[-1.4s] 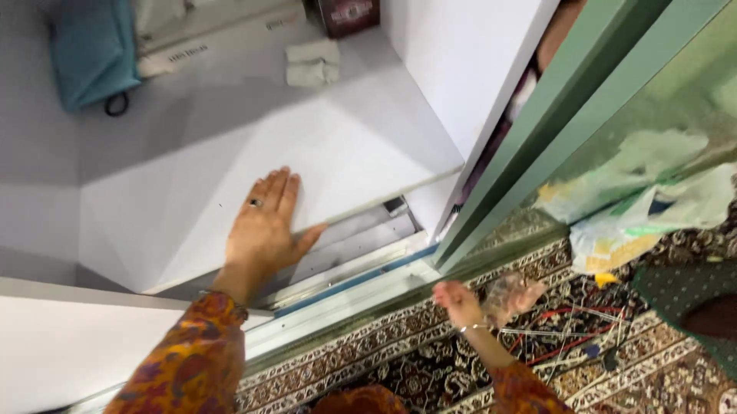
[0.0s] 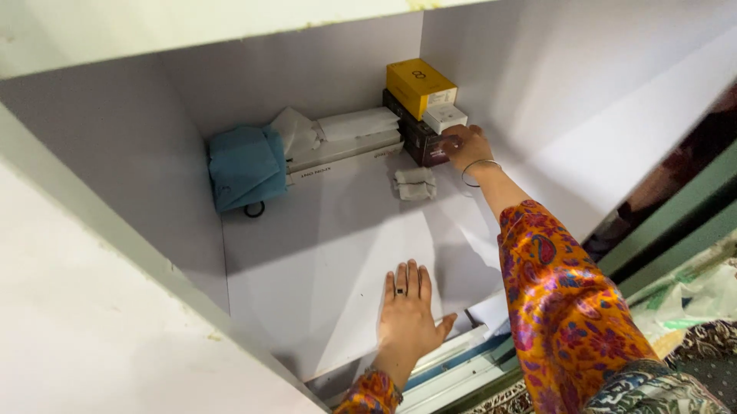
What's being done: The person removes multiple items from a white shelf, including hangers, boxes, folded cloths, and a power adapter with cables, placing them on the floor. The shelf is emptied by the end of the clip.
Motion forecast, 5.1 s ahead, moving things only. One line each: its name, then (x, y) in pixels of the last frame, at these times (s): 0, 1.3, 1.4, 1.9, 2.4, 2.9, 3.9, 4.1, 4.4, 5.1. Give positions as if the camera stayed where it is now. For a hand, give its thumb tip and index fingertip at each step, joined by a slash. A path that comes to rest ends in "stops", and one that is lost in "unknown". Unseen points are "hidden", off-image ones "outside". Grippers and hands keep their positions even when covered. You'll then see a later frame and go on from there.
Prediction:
small white box: (444, 117) (455, 209) (463, 233) (545, 312) (574, 373) outside outside outside outside hidden
left hand: (452, 316)/(419, 268) (448, 310)/(422, 262) (449, 309)/(421, 260) (447, 307)/(416, 259) (444, 307)/(414, 260) (439, 311)/(411, 263) (441, 308)/(411, 265) (438, 308)/(409, 264) (438, 310)/(410, 261) (458, 294)/(429, 258)
right hand: (445, 143)/(446, 137) (456, 226)/(477, 199) (465, 251)/(488, 223) (539, 327)/(561, 305) (582, 376)/(597, 384) outside outside outside outside (482, 218)/(480, 218)

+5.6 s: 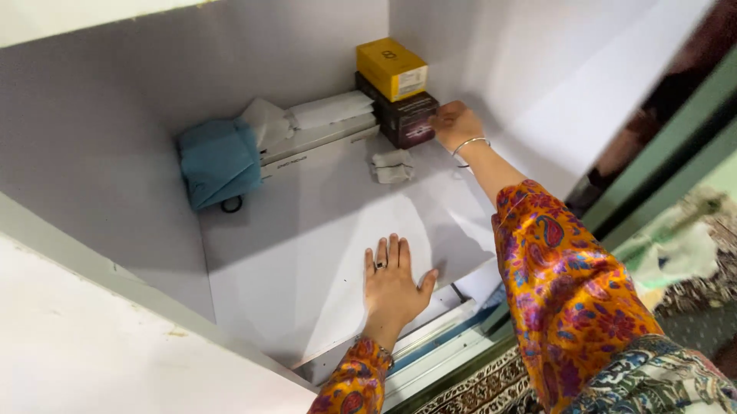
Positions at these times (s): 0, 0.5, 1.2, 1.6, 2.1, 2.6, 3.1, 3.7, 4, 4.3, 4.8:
yellow phone box: (391, 68) (399, 63) (389, 64) (400, 73) (441, 142) (500, 238) (579, 350) outside outside outside (662, 399)
left hand: (431, 271)/(399, 240) (436, 266)/(402, 236) (434, 265)/(398, 233) (430, 263)/(396, 232) (438, 268)/(407, 237) (444, 272)/(415, 239) (448, 285)/(419, 246) (444, 285)/(415, 249) (437, 285)/(411, 252) (438, 287)/(413, 258) (438, 288)/(414, 258)
right hand: (430, 119)/(441, 117) (403, 93)/(426, 67) (379, 90)/(419, 62) (399, 92)/(439, 62) (448, 169)/(484, 132) (512, 273)/(558, 235) (591, 411)/(658, 379) outside outside outside outside

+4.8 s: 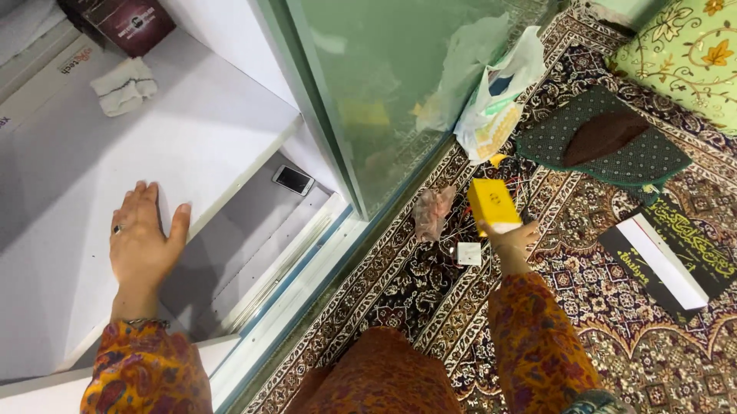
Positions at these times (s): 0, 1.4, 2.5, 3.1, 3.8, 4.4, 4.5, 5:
yellow phone box: (493, 205) hidden hidden (484, 235) stops
small folded white cloth: (124, 86) (150, 87) (130, 134) (334, 169) (536, 342) stops
dark maroon box: (121, 21) (121, 21) (121, 21) (121, 21) (121, 21) (121, 21) (121, 21) outside
left hand: (185, 209)/(152, 187) (172, 192)/(133, 181) (165, 186)/(124, 174) (177, 189)/(137, 173) (176, 191)/(136, 175) (170, 188)/(133, 173) (171, 189)/(133, 173) (162, 178)/(125, 168)
right hand: (481, 226)/(539, 226) (162, 86)/(165, 72) (100, 125)/(76, 112) (335, 146)/(330, 138) (536, 298)/(535, 283) (199, 81)/(208, 49) (164, 53)/(187, 8) (115, 21)/outside

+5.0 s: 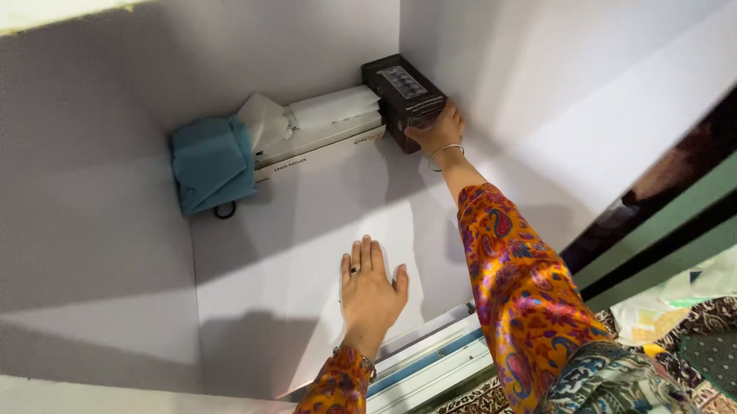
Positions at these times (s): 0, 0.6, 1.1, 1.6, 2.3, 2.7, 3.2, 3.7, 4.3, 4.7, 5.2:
dark maroon box: (404, 99) (406, 100) (445, 149) (517, 260) outside outside outside outside hidden hidden hidden
left hand: (401, 267)/(372, 242) (402, 264)/(372, 240) (403, 265)/(376, 238) (410, 275)/(383, 245) (397, 274)/(381, 256) (386, 277)/(376, 259) (383, 274)/(376, 257) (392, 274)/(379, 252) (405, 277)/(380, 252) (407, 274)/(378, 252) (406, 271)/(378, 248)
right hand: (405, 133)/(447, 97) (394, 131)/(446, 100) (444, 185)/(502, 150) (566, 320)/(629, 275) outside outside outside outside/(607, 402) (422, 232)/(421, 226) (381, 175)/(377, 158) (376, 165)/(385, 143)

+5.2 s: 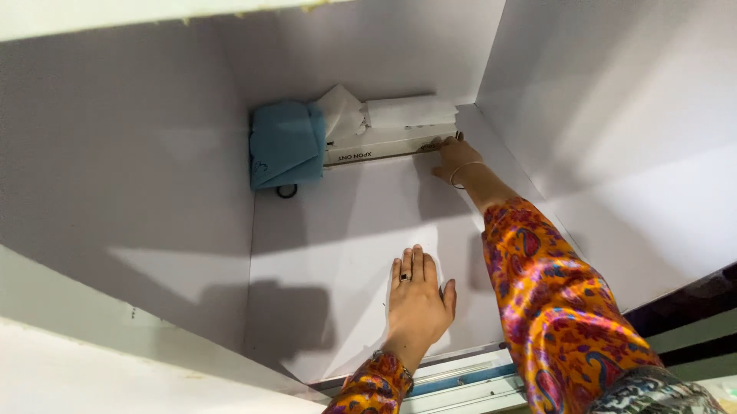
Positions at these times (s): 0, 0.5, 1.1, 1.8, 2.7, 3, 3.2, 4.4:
white envelopes and papers: (409, 112) (409, 112) (409, 112) (492, 220) (406, 135) (398, 157) (396, 159) (594, 340)
white XPON ONT router box: (386, 143) (394, 166) (432, 224) (431, 211) stops
right hand: (432, 173)/(445, 152) (436, 230)/(458, 202) (468, 282)/(482, 284) (500, 264)/(534, 218) (418, 135)/(447, 127) (399, 141)/(441, 123) (388, 159)/(429, 134) (603, 329)/(590, 318)

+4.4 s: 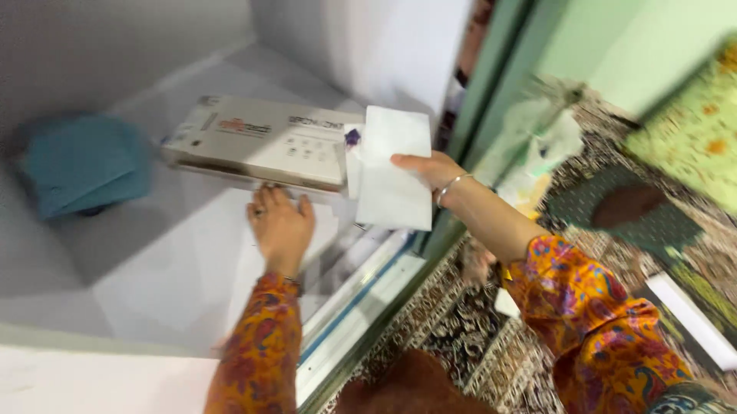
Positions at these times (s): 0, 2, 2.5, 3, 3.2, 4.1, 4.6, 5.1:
white envelopes and papers: (394, 168) (614, 323) stops
white XPON ONT router box: (263, 143) (263, 143) (263, 143) (263, 143) (259, 151) (323, 170) (331, 169) (434, 255)
right hand: (396, 158)/(393, 159) (643, 346)/(637, 358) (592, 287)/(588, 286) (388, 219)/(387, 208) (337, 216)/(334, 193) (395, 225)/(407, 214) (393, 202)/(384, 203) (546, 310)/(521, 300)

